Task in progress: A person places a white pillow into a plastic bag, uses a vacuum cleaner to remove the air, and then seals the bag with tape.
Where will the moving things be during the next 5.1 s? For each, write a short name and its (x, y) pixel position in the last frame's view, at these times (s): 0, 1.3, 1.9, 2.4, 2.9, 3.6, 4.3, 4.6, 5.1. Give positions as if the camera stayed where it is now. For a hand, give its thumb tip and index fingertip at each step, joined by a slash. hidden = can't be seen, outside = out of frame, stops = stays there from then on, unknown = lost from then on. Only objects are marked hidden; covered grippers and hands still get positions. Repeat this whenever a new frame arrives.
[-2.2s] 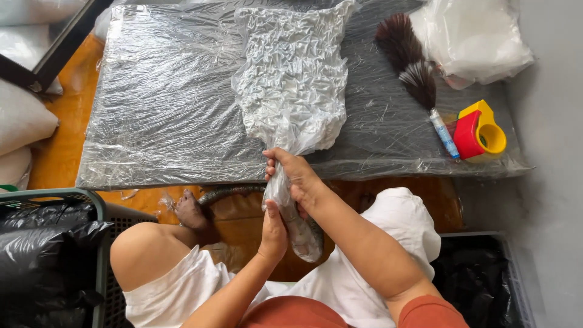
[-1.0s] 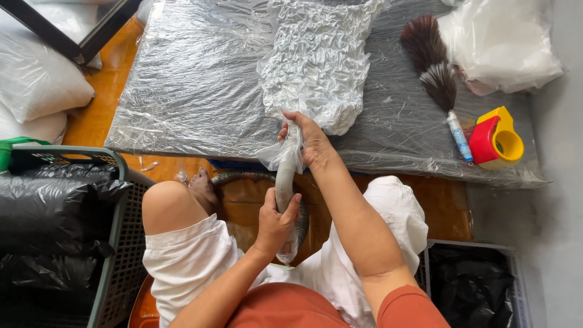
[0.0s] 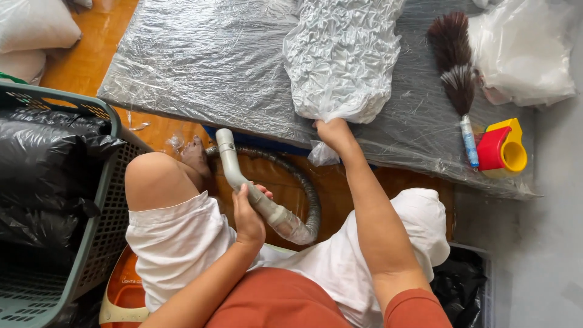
white pillow in clear plastic bag: (343, 56) (336, 65) (318, 80) (312, 78) (333, 69) (350, 77) (341, 45) (338, 72) (339, 82)
vacuum hose with gray nozzle: (259, 199) (261, 153) stops
left hand: (240, 185)/(248, 183) (318, 160)/(324, 164) (108, 228)/(109, 239) (156, 305)/(141, 319) (146, 289)/(142, 297) (306, 77)/(315, 95) (382, 119)/(367, 73) (362, 103)/(349, 88) (302, 97)/(290, 107)
right hand: (313, 124)/(319, 127) (315, 133)/(331, 137) (324, 124)/(338, 127) (317, 123)/(327, 121) (311, 133)/(328, 140) (333, 151)/(341, 161) (317, 152)/(319, 155) (324, 164)/(331, 171) (328, 158)/(335, 164)

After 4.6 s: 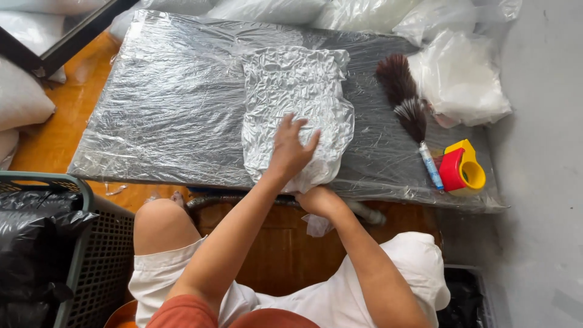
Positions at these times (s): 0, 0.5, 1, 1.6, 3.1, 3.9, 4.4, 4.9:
white pillow in clear plastic bag: (297, 108) (296, 119) (286, 72) (294, 113) (284, 104) (284, 105) (294, 105) (289, 108)
left hand: (320, 135)/(306, 123) (262, 139)/(256, 148) (349, 156)/(326, 96) (340, 191)/(343, 151) (285, 177)/(288, 180) (285, 177)/(287, 180) (285, 179)/(286, 182) (289, 183)/(284, 185)
right hand: (300, 196)/(308, 201) (298, 192)/(308, 195) (282, 176)/(279, 185) (285, 202)/(294, 210) (281, 182)/(284, 183) (282, 188)/(284, 190) (283, 196)/(291, 194) (285, 189)/(291, 194)

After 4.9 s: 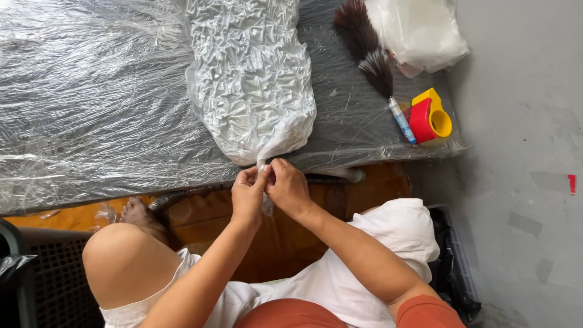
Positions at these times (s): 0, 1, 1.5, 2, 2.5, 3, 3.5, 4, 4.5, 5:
white pillow in clear plastic bag: (251, 77) (278, 104) (273, 110) (272, 112) (273, 83) (250, 100) (255, 100) (257, 102) (255, 104) (251, 101)
strip of clear tape: hidden outside outside outside (508, 231) (246, 187) (242, 176) (255, 168) (255, 171) (232, 198)
left hand: (268, 166)/(261, 167) (250, 165)/(261, 166) (254, 165)/(261, 170) (253, 169)/(259, 173) (267, 166)/(274, 170) (259, 165)/(269, 174) (261, 163)/(276, 175) (265, 165)/(276, 185) (260, 167)/(278, 182) (260, 170)/(281, 180)
right hand: (265, 174)/(272, 177) (259, 171)/(265, 188) (549, 188)/(557, 182) outside outside (277, 174)/(285, 176) (273, 170)/(279, 171) (295, 170)/(297, 173) (293, 170)/(292, 169) (268, 179)/(256, 181)

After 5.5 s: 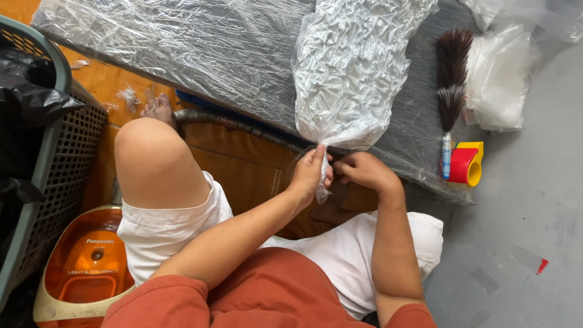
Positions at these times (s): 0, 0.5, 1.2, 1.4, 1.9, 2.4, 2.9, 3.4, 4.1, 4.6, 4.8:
white pillow in clear plastic bag: (353, 71) (352, 67) (354, 71) (356, 75) (355, 83) (353, 85) (355, 85) (349, 81) (354, 84) (358, 89) (356, 91)
strip of clear tape: (296, 162) (277, 161) (348, 161) (360, 172) (362, 175) (355, 169) (352, 168) (295, 160) (317, 155) (351, 162) (354, 163)
left hand: (320, 144)/(329, 159) (324, 150)/(330, 167) (326, 149)/(334, 160) (329, 150)/(333, 163) (338, 155)/(337, 169) (338, 156)/(337, 168) (334, 153)/(338, 169) (328, 154)/(335, 169) (334, 161)/(332, 169) (344, 172)/(345, 170) (345, 171)/(346, 170)
right hand: (340, 166)/(337, 172) (296, 148)/(293, 138) (344, 152)/(335, 145) (354, 169)/(350, 165) (363, 178)/(354, 165) (365, 185)/(362, 178) (362, 180)/(358, 177) (328, 153)/(284, 150) (343, 174)/(354, 159) (359, 169)/(359, 164) (364, 172)/(361, 166)

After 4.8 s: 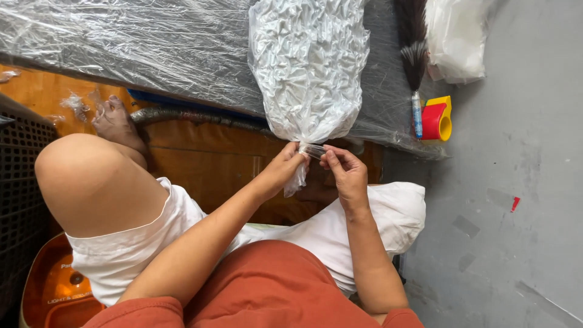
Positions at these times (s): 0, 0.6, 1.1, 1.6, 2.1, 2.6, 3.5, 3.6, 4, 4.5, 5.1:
right hand: (328, 153)/(325, 147) (330, 155)/(326, 150) (324, 160)/(324, 151) (325, 160)/(326, 151) (346, 165)/(347, 150) (326, 156)/(327, 157) (329, 158)/(330, 153) (330, 159)/(326, 154) (321, 161)/(318, 157) (327, 156)/(323, 159) (326, 156)/(324, 156)

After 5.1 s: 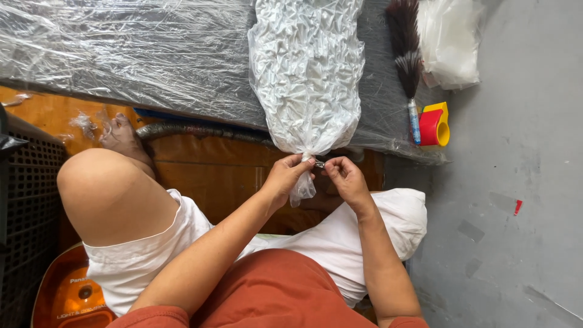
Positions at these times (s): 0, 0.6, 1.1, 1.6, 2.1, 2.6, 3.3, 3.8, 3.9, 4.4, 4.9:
white pillow in clear plastic bag: (306, 73) (314, 56) (313, 55) (321, 60) (330, 66) (340, 73) (374, 94) (376, 75) (375, 72) (348, 47) (325, 38)
strip of clear tape: (319, 164) (308, 155) hidden hidden hidden hidden hidden hidden hidden hidden hidden
left hand: (313, 161)/(311, 159) (310, 152)/(308, 161) (302, 158)/(301, 163) (307, 163)/(300, 163) (309, 167)/(299, 165) (319, 175)/(311, 170) (341, 171)/(334, 170) (332, 167)/(369, 134) (333, 147)/(373, 122) (303, 123)/(313, 94) (311, 124)/(287, 96)
right hand: (327, 165)/(326, 165) (311, 151)/(304, 153) (293, 156)/(286, 155) (303, 150)/(296, 147) (315, 159)/(308, 149) (322, 174)/(318, 176) (336, 177)/(347, 162) (358, 156)/(371, 138) (353, 148)/(366, 135) (337, 151)/(355, 125) (293, 122)/(320, 81)

